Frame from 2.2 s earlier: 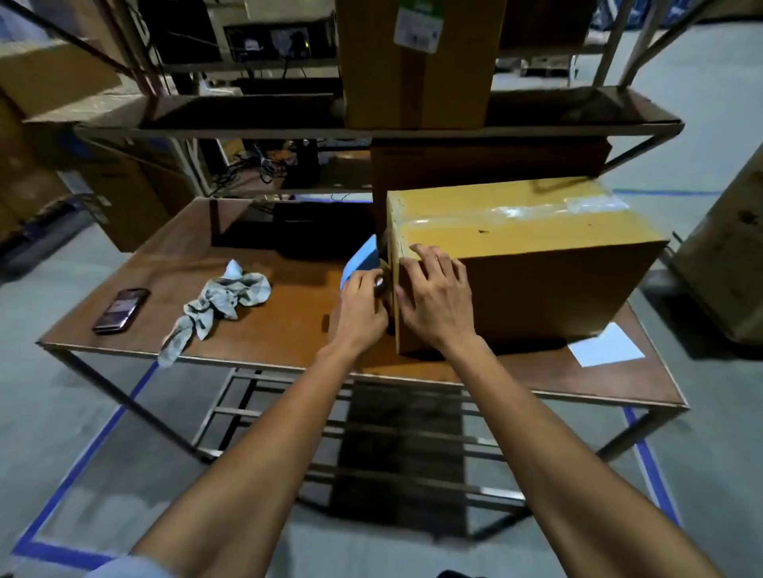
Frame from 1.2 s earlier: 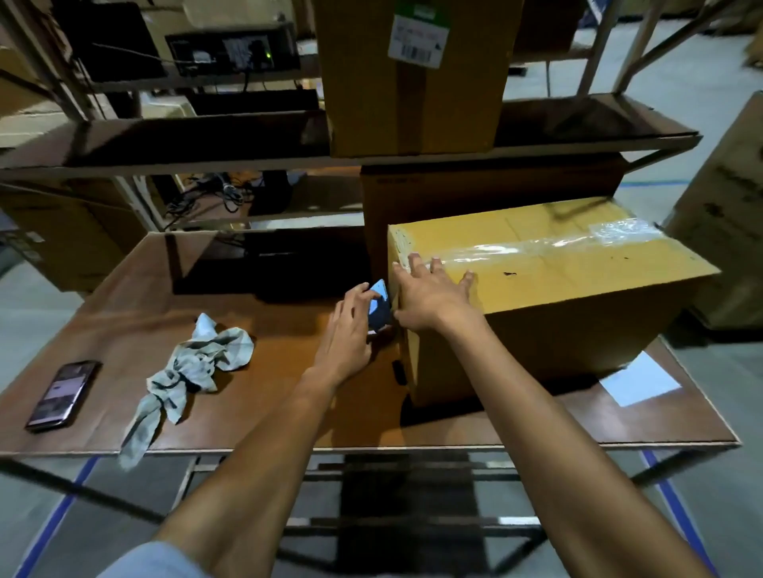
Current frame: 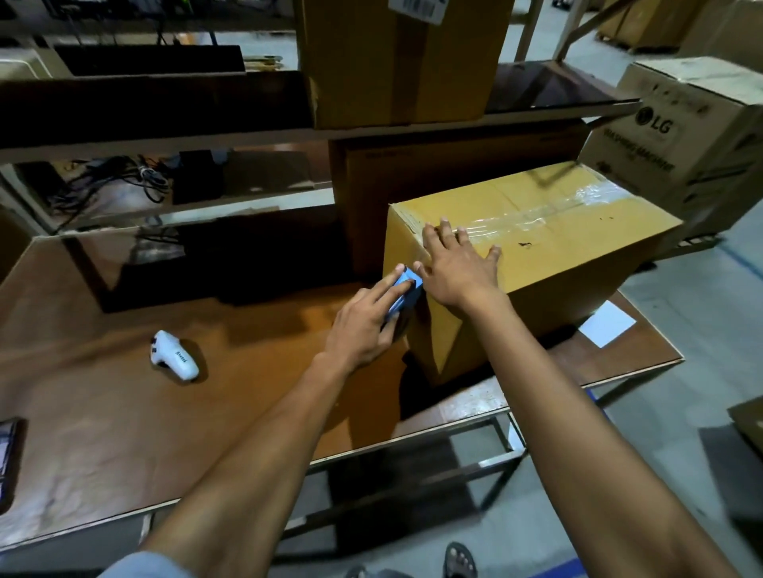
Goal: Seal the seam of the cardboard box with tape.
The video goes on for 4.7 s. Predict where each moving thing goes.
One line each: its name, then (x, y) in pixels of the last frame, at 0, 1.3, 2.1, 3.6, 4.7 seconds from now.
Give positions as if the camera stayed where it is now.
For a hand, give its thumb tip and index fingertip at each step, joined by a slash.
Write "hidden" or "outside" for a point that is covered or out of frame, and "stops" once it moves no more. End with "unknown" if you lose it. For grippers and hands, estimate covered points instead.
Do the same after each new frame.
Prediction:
blue tape dispenser with clear tape roll: (403, 294) (400, 306) (399, 296) (384, 303) (329, 373)
left hand: (394, 314)/(406, 276) (392, 319)/(406, 282) (394, 318)/(402, 284) (382, 318)/(384, 285) (327, 341)/(330, 342)
right hand: (415, 261)/(430, 220) (411, 277)/(435, 219) (412, 283)/(432, 218) (413, 285)/(435, 213) (353, 381)/(345, 341)

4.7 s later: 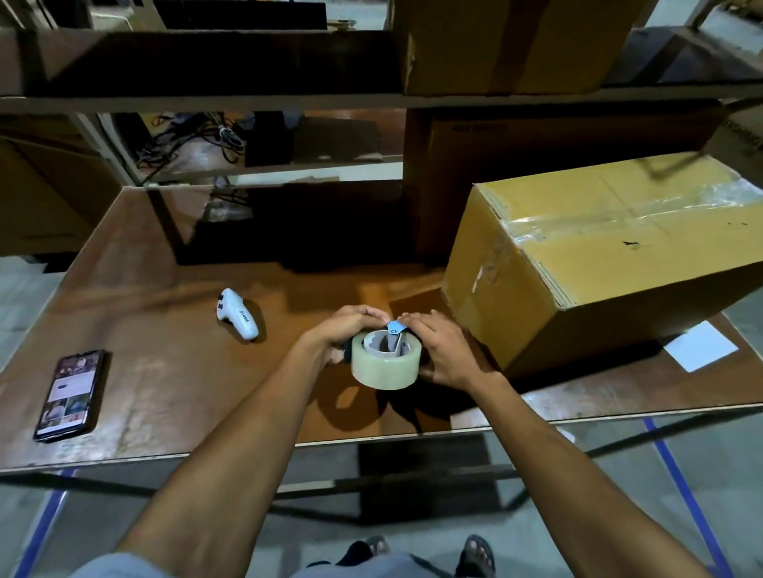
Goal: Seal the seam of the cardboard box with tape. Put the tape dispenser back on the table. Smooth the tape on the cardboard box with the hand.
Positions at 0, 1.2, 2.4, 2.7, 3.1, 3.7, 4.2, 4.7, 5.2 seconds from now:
blue tape dispenser with clear tape roll: (386, 355) (368, 345) stops
left hand: (387, 322)/(389, 323) (481, 275)/(469, 237) (510, 291)/(485, 254) (507, 301)/(492, 262) (516, 265)/(495, 229) (517, 275)/(494, 241) (518, 270)/(493, 239) (525, 264)/(500, 232) (514, 265)/(495, 232)
right hand: (409, 367)/(405, 325) (476, 229)/(482, 195) (527, 243)/(524, 216) (528, 241)/(525, 216) (524, 245)/(515, 224) (523, 243)/(518, 221) (528, 239)/(520, 218) (532, 239)/(530, 224) (536, 238)/(538, 224)

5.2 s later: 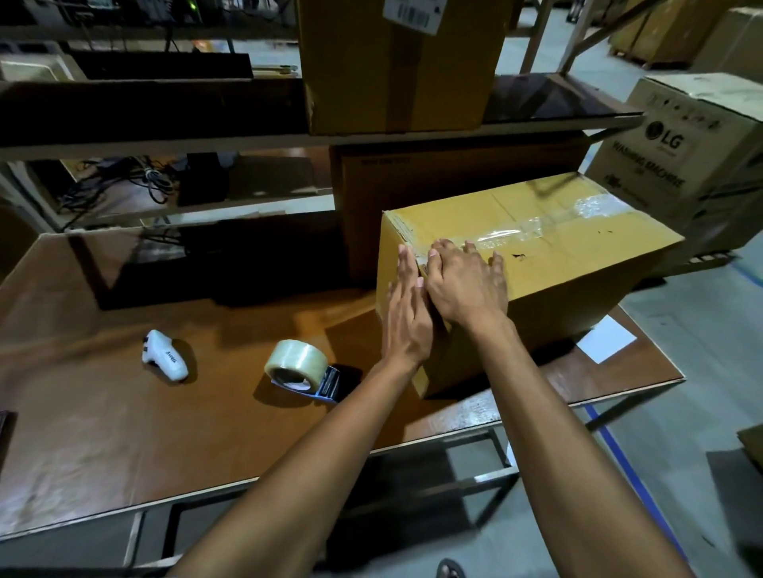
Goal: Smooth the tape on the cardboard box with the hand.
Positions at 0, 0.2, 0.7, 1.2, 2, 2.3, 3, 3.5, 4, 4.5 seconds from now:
left hand: (417, 280)/(401, 251) (419, 292)/(401, 267) (425, 308)/(407, 274) (438, 307)/(410, 268) (425, 300)/(400, 266) (423, 293)/(405, 263) (413, 291)/(399, 267) (409, 291)/(398, 273) (415, 283)/(402, 263) (407, 295)/(396, 272)
right hand: (433, 254)/(439, 242) (435, 257)/(438, 244) (433, 258)/(414, 253) (443, 268)/(428, 250) (440, 269)/(441, 240) (426, 268)/(422, 240) (428, 266)/(438, 235) (427, 268)/(436, 236) (427, 267)/(435, 238) (434, 267)/(438, 240)

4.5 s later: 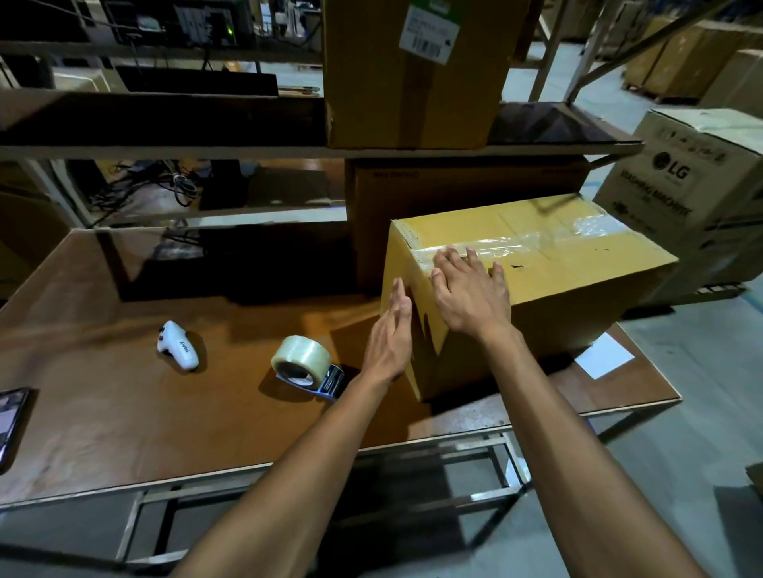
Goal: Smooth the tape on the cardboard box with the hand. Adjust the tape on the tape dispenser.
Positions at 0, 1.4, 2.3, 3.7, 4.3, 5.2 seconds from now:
left hand: (408, 296)/(400, 276) (302, 368)/(280, 335) (315, 370)/(286, 331) (316, 353)/(294, 332) (306, 344)/(288, 329) (302, 346)/(289, 336)
right hand: (435, 271)/(441, 247) (352, 402)/(357, 393) (343, 379)/(350, 384) (348, 376)/(354, 379) (354, 385)/(356, 380) (364, 379)/(360, 375)

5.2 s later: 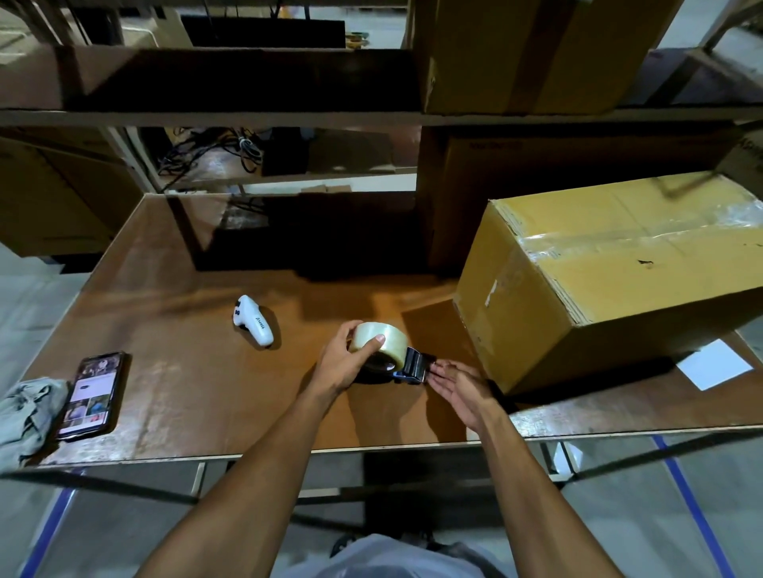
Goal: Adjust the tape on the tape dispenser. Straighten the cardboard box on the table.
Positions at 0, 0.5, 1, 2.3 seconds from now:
yellow-brown taped cardboard box: (614, 280) (614, 280) (632, 287) (647, 279)
left hand: (383, 336)/(366, 322) (359, 320)/(344, 313) (495, 352)/(465, 314) (569, 350)/(530, 317)
right hand: (442, 371)/(436, 366) (459, 385)/(454, 375) (517, 386)/(514, 386) (640, 339)/(683, 301)

